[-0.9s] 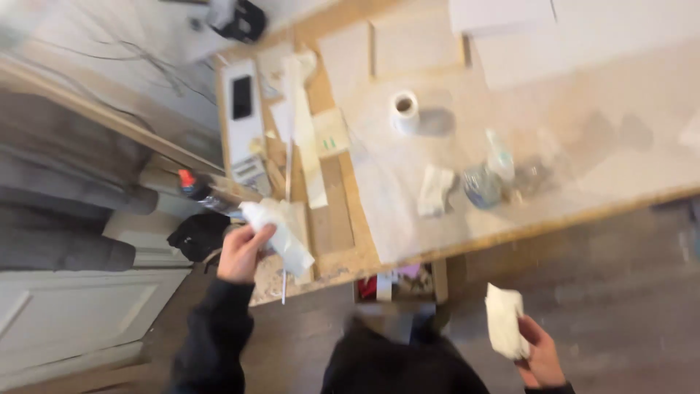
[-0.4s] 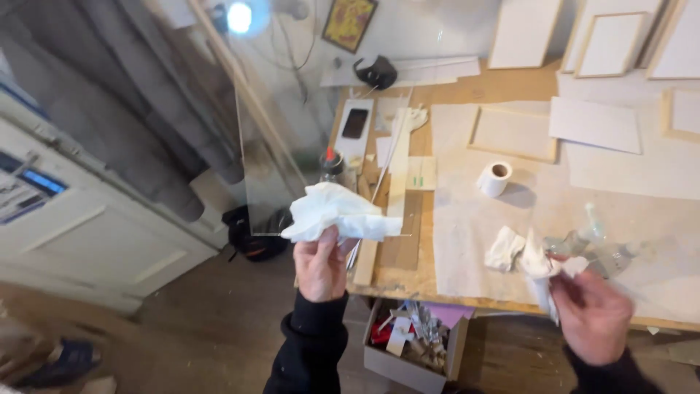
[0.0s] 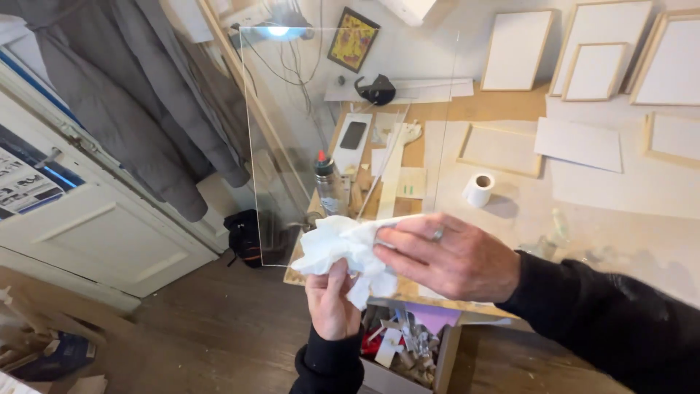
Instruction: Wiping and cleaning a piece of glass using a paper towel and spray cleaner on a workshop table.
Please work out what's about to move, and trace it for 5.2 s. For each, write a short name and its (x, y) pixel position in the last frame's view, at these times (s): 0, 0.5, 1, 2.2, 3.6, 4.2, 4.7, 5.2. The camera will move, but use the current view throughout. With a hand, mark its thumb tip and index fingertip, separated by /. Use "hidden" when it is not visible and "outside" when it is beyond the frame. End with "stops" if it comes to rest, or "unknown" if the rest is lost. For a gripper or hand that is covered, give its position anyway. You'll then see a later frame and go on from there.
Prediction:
clear glass pane: (348, 148) (348, 153) (360, 158) (406, 166) (372, 323) (399, 325) (399, 333) (397, 314)
crumpled white paper towel: (326, 245) (323, 255) (319, 281) (371, 270) (319, 356) (344, 345) (314, 261) (397, 270)
crumpled white paper towel: (374, 260) (353, 226) (297, 239) hidden (428, 297) (452, 311) (452, 315) (446, 313)
left hand: (341, 266)/(338, 248) (347, 271)/(345, 261) (360, 278)/(359, 271) (369, 288)/(369, 275) (312, 357)/(316, 357) (330, 344)/(337, 342) (305, 271)/(310, 262) (389, 267)/(387, 278)
right hand: (399, 253)/(382, 245) (362, 227)/(344, 229) (315, 225)/(299, 234) (396, 137)/(377, 115) (443, 280)/(438, 287) (449, 317)/(450, 311) (454, 323)/(450, 317) (449, 318)/(445, 313)

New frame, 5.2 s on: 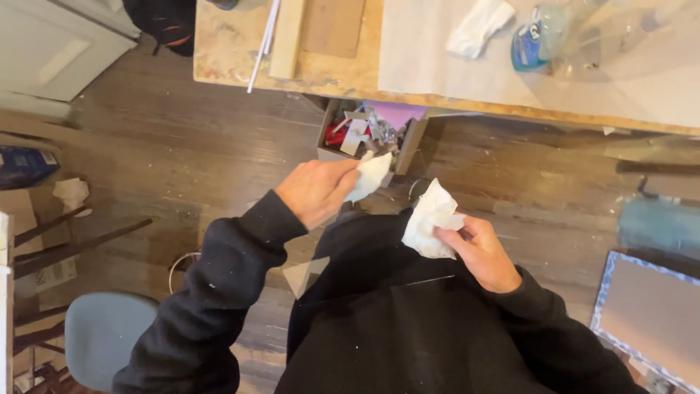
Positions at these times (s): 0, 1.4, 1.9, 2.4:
clear glass pane: (366, 234) (344, 241) (341, 246) (340, 251)
crumpled white paper towel: (370, 175) (351, 175) (353, 177) (356, 182)
crumpled white paper towel: (432, 221) (430, 184) (397, 175) (399, 184)
left hand: (356, 173)/(352, 184) (337, 179)/(338, 177) (337, 179)/(336, 179) (335, 186)/(331, 187)
right hand: (436, 231)/(430, 220) (445, 198)/(430, 195) (403, 182)/(402, 189) (405, 194)/(407, 198)

